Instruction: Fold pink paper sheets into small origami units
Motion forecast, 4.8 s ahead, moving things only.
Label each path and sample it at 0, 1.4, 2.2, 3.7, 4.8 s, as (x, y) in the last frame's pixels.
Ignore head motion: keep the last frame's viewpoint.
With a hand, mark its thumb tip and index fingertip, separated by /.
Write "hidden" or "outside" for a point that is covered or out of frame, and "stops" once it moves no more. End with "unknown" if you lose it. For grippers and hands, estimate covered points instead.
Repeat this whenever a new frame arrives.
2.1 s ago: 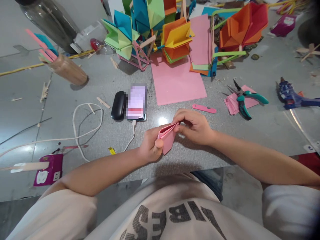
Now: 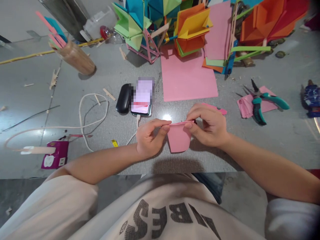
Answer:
folded pink paper: (178, 137) (173, 129) (180, 133) (175, 141) (173, 144)
left hand: (169, 126)/(171, 123) (165, 124)/(169, 121) (169, 131)/(173, 131) (170, 124)/(170, 122) (174, 128)/(170, 129)
right hand: (181, 130)/(187, 127) (177, 133)/(177, 126) (184, 125)/(180, 126) (183, 133)/(181, 129) (176, 138)/(173, 129)

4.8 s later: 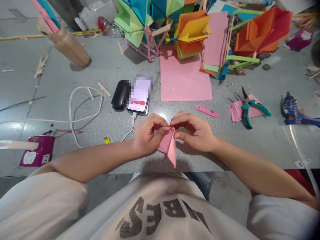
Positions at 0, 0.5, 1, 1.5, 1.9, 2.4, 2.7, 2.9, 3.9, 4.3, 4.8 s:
folded pink paper: (169, 143) (163, 146) (174, 140) (176, 136) (178, 137) (174, 132) (170, 123) (172, 119) (178, 102) (175, 103) (178, 111)
left hand: (171, 127)/(167, 128) (173, 130)/(168, 131) (168, 133)/(170, 123) (170, 128)/(173, 125) (171, 129)/(173, 130) (166, 121)/(164, 127) (163, 112)/(159, 119) (162, 111)/(159, 115) (177, 118)/(167, 126) (178, 119)/(166, 127) (177, 126)/(170, 129)
right hand: (172, 138)/(170, 128) (167, 137)/(169, 134) (178, 124)/(179, 128) (179, 124)/(179, 128) (178, 124)/(178, 131) (174, 121)/(181, 128) (177, 115)/(182, 122) (179, 111)/(186, 119) (170, 121)/(170, 125) (189, 100)/(188, 113) (181, 111)/(185, 112)

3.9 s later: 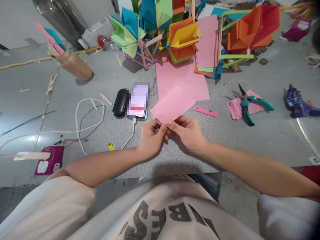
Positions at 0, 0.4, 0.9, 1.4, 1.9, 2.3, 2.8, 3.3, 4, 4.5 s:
folded pink paper: (173, 105) (170, 107) (174, 114) (174, 124) (170, 125) (172, 133) (172, 114) (173, 118) (167, 117) (172, 120)
left hand: (173, 121)/(165, 130) (173, 122)/(164, 130) (173, 129)/(168, 132) (171, 125)/(165, 132) (165, 121)/(163, 126) (159, 116)/(162, 122) (179, 143)/(160, 107) (176, 142)/(166, 109) (164, 121)/(159, 116) (169, 125)/(156, 112)
right hand: (165, 124)/(167, 128) (182, 103)/(184, 115) (175, 114)/(181, 114) (173, 123)/(179, 122) (168, 135)/(175, 135) (174, 140)/(182, 139) (165, 122)/(172, 126) (171, 138)/(169, 134) (176, 120)/(179, 97) (182, 118)/(174, 112)

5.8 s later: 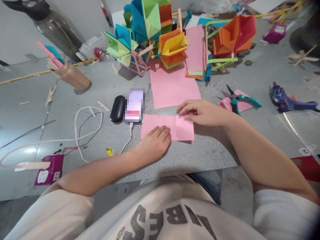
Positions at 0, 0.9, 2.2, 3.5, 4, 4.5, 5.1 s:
folded pink paper: (168, 127) (168, 126) (166, 124) stops
left hand: (168, 139)/(170, 134) (172, 146)/(175, 134) (172, 150)/(180, 135) (176, 161)/(182, 137) (175, 161)/(181, 137) (175, 161)/(178, 133) (177, 152)/(179, 126)
right hand: (185, 120)/(178, 118) (181, 120)/(187, 111) (187, 138)/(189, 135) (181, 138)/(182, 136) (178, 134)/(180, 133) (178, 131)/(190, 131) (179, 133)/(188, 131)

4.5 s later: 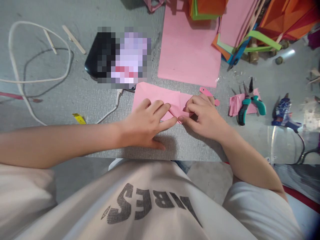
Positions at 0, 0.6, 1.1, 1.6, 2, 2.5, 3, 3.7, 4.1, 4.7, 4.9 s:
folded pink paper: (163, 102) (164, 101) (165, 101) (166, 100) (168, 101) (167, 102) (168, 101) (195, 108) (191, 119) (188, 111) (188, 113)
left hand: (163, 145)/(176, 117) (168, 137)/(180, 109) (169, 138)/(183, 107) (169, 139)/(181, 116) (167, 138)/(180, 119) (165, 138)/(181, 124) (170, 138)/(175, 118) (174, 117)/(172, 120) (177, 122)/(171, 102) (162, 114)/(166, 107) (162, 120)/(168, 116)
right hand: (178, 116)/(191, 119) (177, 117)/(187, 118) (176, 117)/(184, 114) (178, 116)/(182, 113) (182, 114)/(189, 112) (193, 109)/(190, 111) (187, 122)/(191, 119) (195, 126)/(214, 89) (191, 113)/(197, 101) (176, 125)/(169, 127) (176, 125)/(169, 127)

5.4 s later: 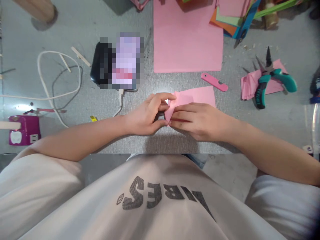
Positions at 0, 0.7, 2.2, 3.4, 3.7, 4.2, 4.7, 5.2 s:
folded pink paper: (190, 102) (187, 102) (192, 124) (192, 125) (192, 125) stops
left hand: (170, 124)/(177, 101) (169, 118)/(171, 110) (172, 120)/(169, 115) (175, 121)/(169, 116) (175, 121)/(170, 116) stops
right hand: (181, 124)/(169, 127) (181, 123)/(171, 121) (190, 112)/(184, 115) (189, 115)/(178, 115) (190, 115)/(179, 116) (189, 117)/(185, 120) (181, 123)/(180, 117) (186, 121)/(192, 109)

